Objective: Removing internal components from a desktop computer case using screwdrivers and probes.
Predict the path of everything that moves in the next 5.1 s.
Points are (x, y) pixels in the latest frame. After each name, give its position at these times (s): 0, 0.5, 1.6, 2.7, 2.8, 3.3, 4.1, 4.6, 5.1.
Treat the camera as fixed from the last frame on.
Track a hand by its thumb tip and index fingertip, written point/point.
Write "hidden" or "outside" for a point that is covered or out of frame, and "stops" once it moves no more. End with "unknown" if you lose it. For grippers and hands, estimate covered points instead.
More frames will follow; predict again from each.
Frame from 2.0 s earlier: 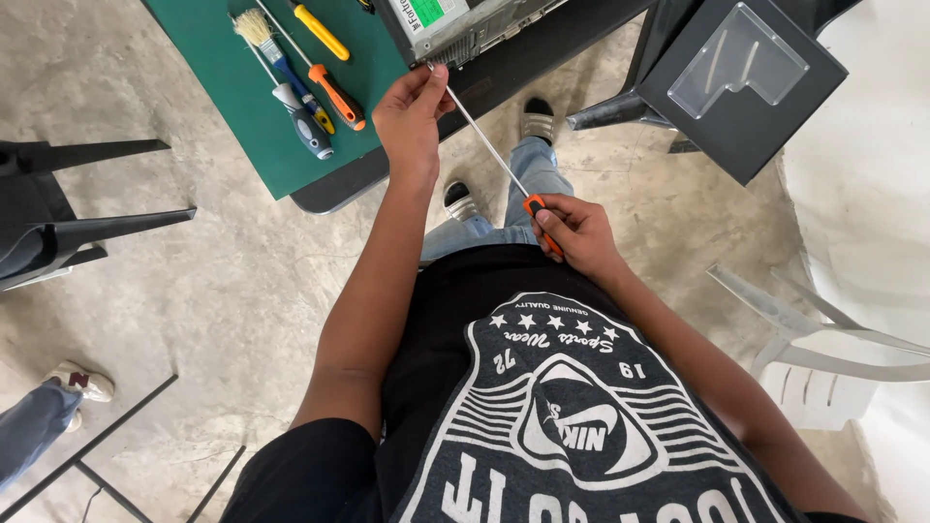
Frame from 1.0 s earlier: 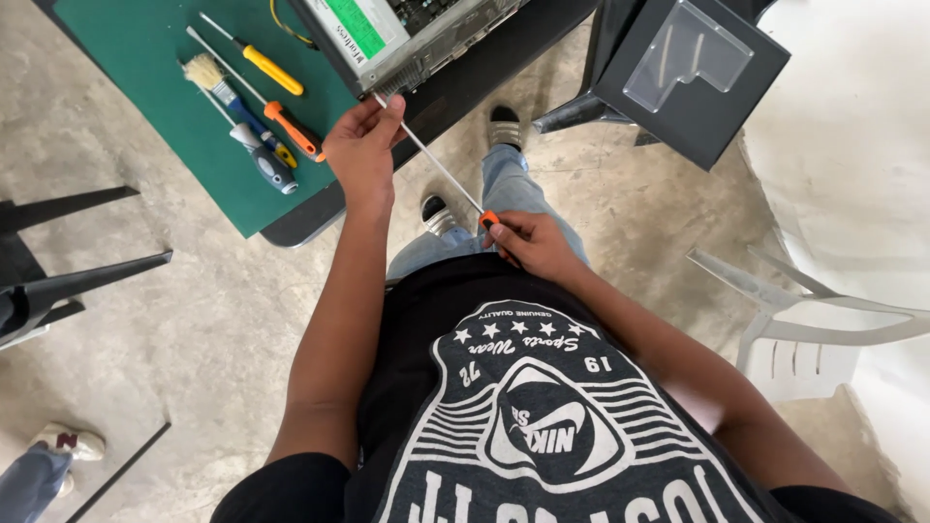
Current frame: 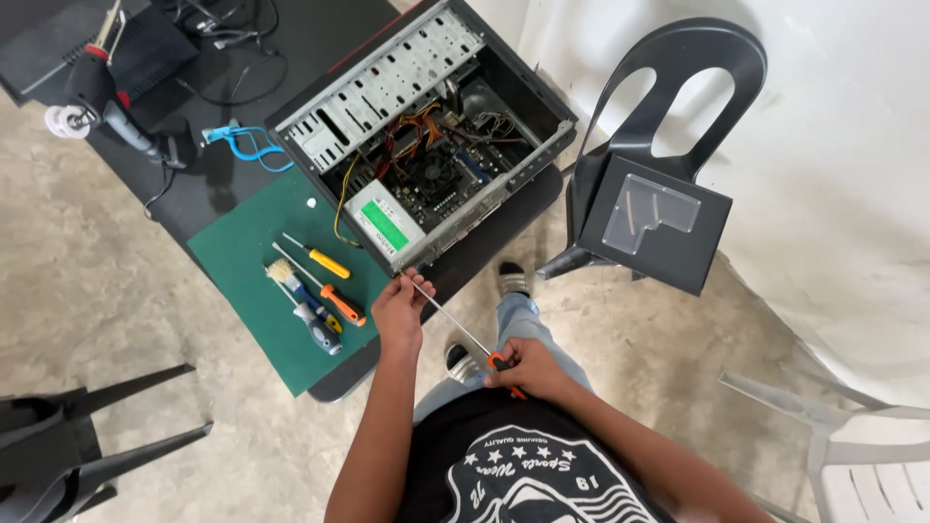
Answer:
long screwdriver with orange and black handle: (465, 333) (466, 337) (456, 346) (448, 347) (442, 349) (448, 344) stops
right hand: (488, 378)/(499, 362) (495, 370)/(477, 371) (475, 397)/(466, 373) (475, 383)/(456, 375) (474, 395)/(455, 383) (459, 399)/(465, 375) (462, 376)/(472, 392) (460, 424)/(476, 396) (472, 395)/(459, 388)

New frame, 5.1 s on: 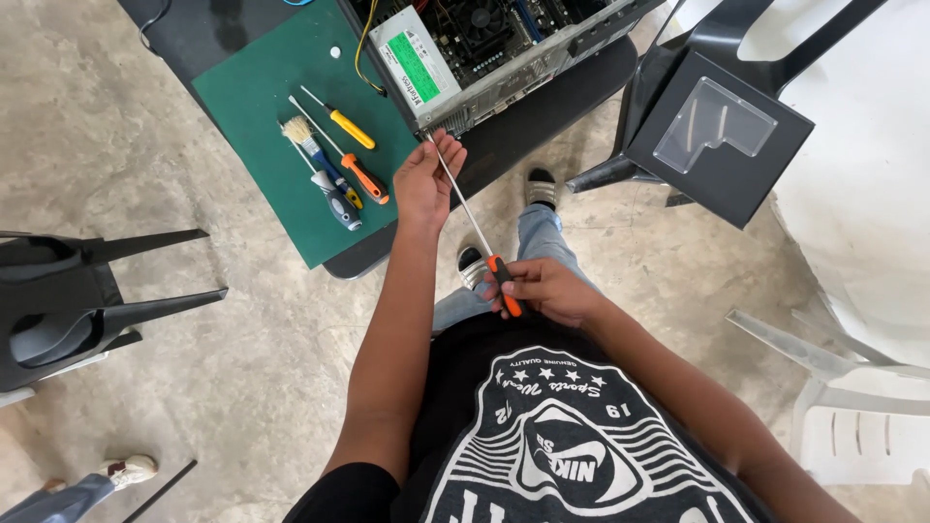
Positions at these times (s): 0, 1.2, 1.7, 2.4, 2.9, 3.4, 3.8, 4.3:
long screwdriver with orange and black handle: (480, 234) (488, 221) (480, 233) (485, 218) (524, 244) (673, 247) (688, 249) (669, 186)
left hand: (427, 142)/(441, 135) (439, 134)/(442, 134) (422, 142)/(439, 138) (425, 135)/(433, 139) (384, 199)/(391, 199) (281, 126)/(292, 118) (207, 2)/outside outside
right hand: (501, 288)/(487, 280) (499, 268)/(509, 249) (498, 264)/(498, 246) (513, 276)/(509, 261) (567, 283)/(559, 267) (677, 284)/(680, 278) (690, 273)/(690, 277) (684, 213)/(683, 219)

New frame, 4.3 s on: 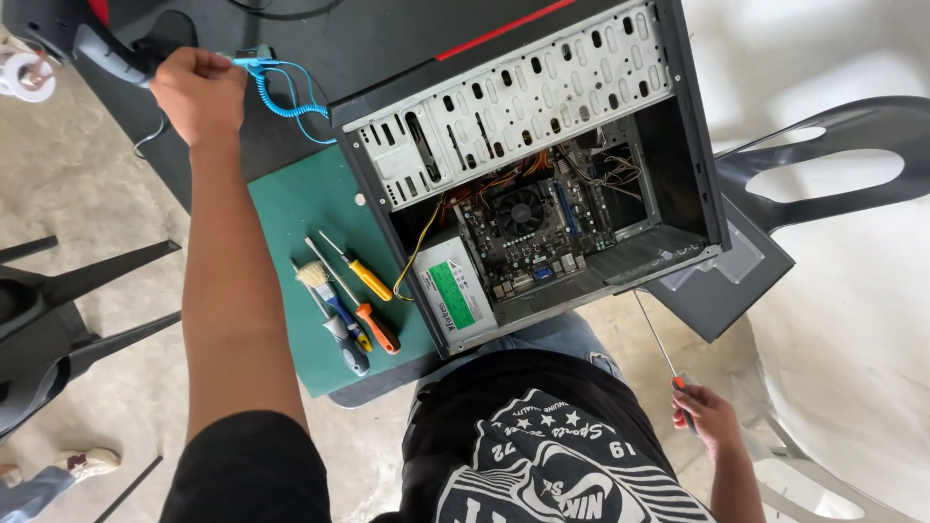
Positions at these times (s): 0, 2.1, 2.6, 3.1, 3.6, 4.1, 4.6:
long screwdriver with orange and black handle: (667, 360) hidden hidden hidden (681, 324) (543, 357) (519, 348)

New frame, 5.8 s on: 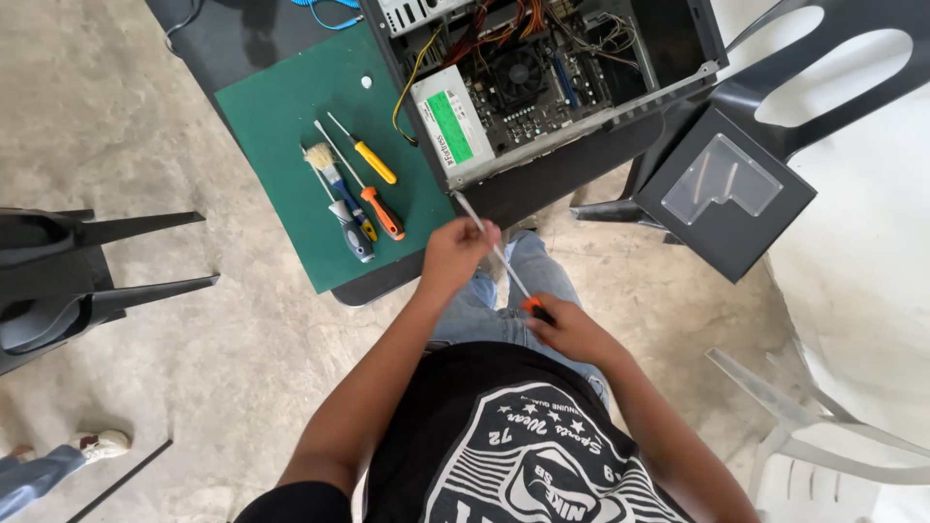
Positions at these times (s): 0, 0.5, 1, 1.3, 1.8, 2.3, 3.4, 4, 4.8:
long screwdriver with orange and black handle: (510, 270) (319, 210) stops
small yellow-handled screwdriver: (363, 150) (363, 150) (365, 150) (397, 233) (523, 241) (513, 228) (512, 219) (510, 217) (505, 214)
left hand: (497, 230)/(491, 230) (323, 212)/(319, 210) (317, 223)/(305, 211) (350, 226)/(341, 210) (522, 166)/(500, 129) (524, 151)/(510, 145) (525, 119)/(509, 114) stops
right hand: (525, 322)/(523, 314) (395, 215)/(391, 205) (379, 174)/(389, 167) (420, 254)/(423, 247) (534, 253)/(535, 268) (521, 236)/(520, 252) (525, 232)/(511, 242) (509, 230)/(508, 226) (514, 213)/(499, 236)

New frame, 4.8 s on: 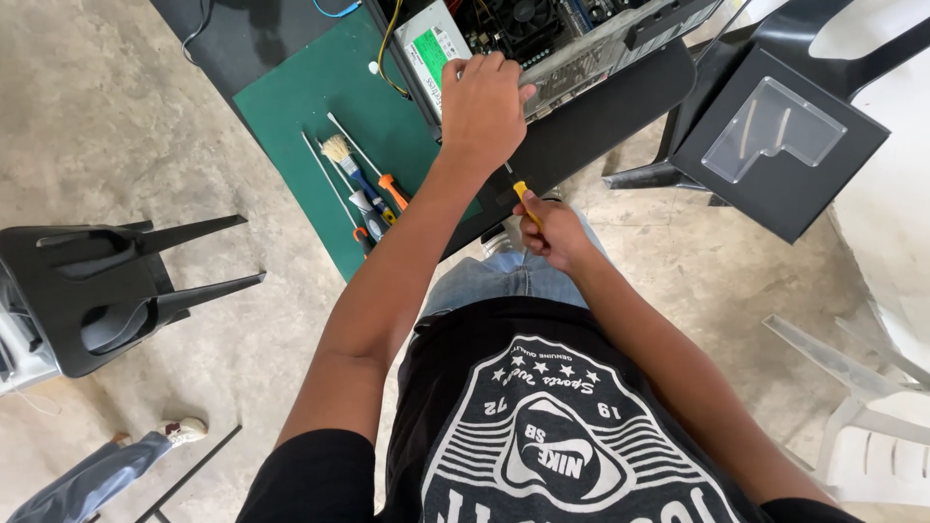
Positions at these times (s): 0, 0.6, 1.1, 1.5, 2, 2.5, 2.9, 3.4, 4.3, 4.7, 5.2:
left hand: (529, 85)/(514, 85) (536, 76)/(518, 76) (538, 79)/(522, 78) (534, 85)/(518, 85) (529, 91)/(514, 93) (528, 92)/(513, 94) (529, 103)/(513, 104) (532, 102)/(517, 104) (531, 114)/(517, 112) (532, 115)/(518, 117) (530, 119)/(516, 119)
right hand: (531, 189)/(517, 214) (543, 192)/(527, 218) (535, 187)/(528, 210) (510, 203)/(527, 210) (513, 200)/(508, 213) (525, 193)/(521, 210) (520, 186)/(512, 203) (534, 196)/(527, 218) (530, 194)/(528, 205) (518, 202)/(526, 213) (511, 198)/(539, 197)

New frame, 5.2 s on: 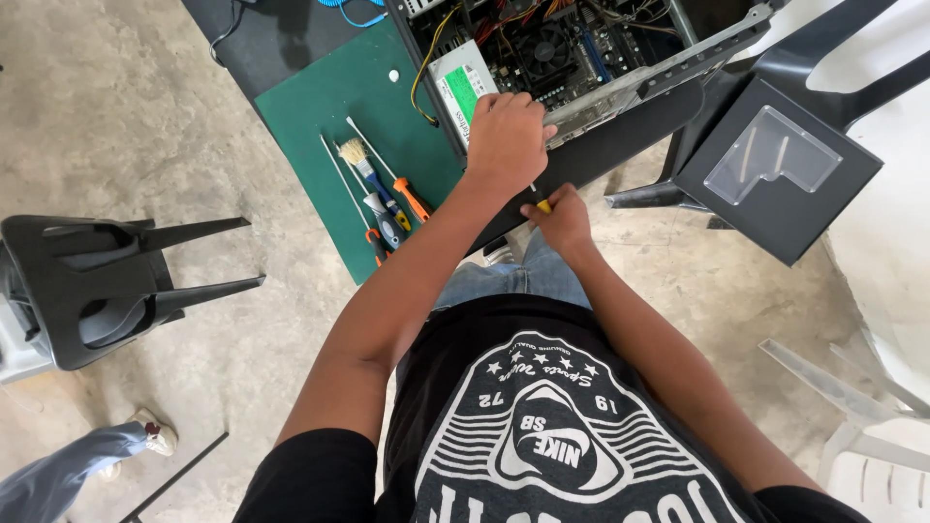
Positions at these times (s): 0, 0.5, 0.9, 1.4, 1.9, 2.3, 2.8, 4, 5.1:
small yellow-handled screwdriver: (542, 203) (542, 207) (547, 213) (548, 222) (532, 210) (534, 201) (540, 196) (551, 194) (536, 186)
left hand: (550, 128)/(536, 128) (550, 133)/(536, 133) (550, 141)/(535, 140) (468, 201)/(469, 209) (521, 227)/(514, 215) (538, 202)/(520, 180) (543, 196)/(517, 181) (544, 191)/(521, 180) (535, 187)/(515, 173)
right hand: (525, 206)/(552, 206) (533, 208)/(550, 203) (552, 219)/(549, 206) (547, 222)/(539, 198) (541, 214)/(520, 179) (538, 207)/(517, 173) (545, 201)/(523, 175) (543, 209)/(528, 176) (513, 208)/(507, 183)

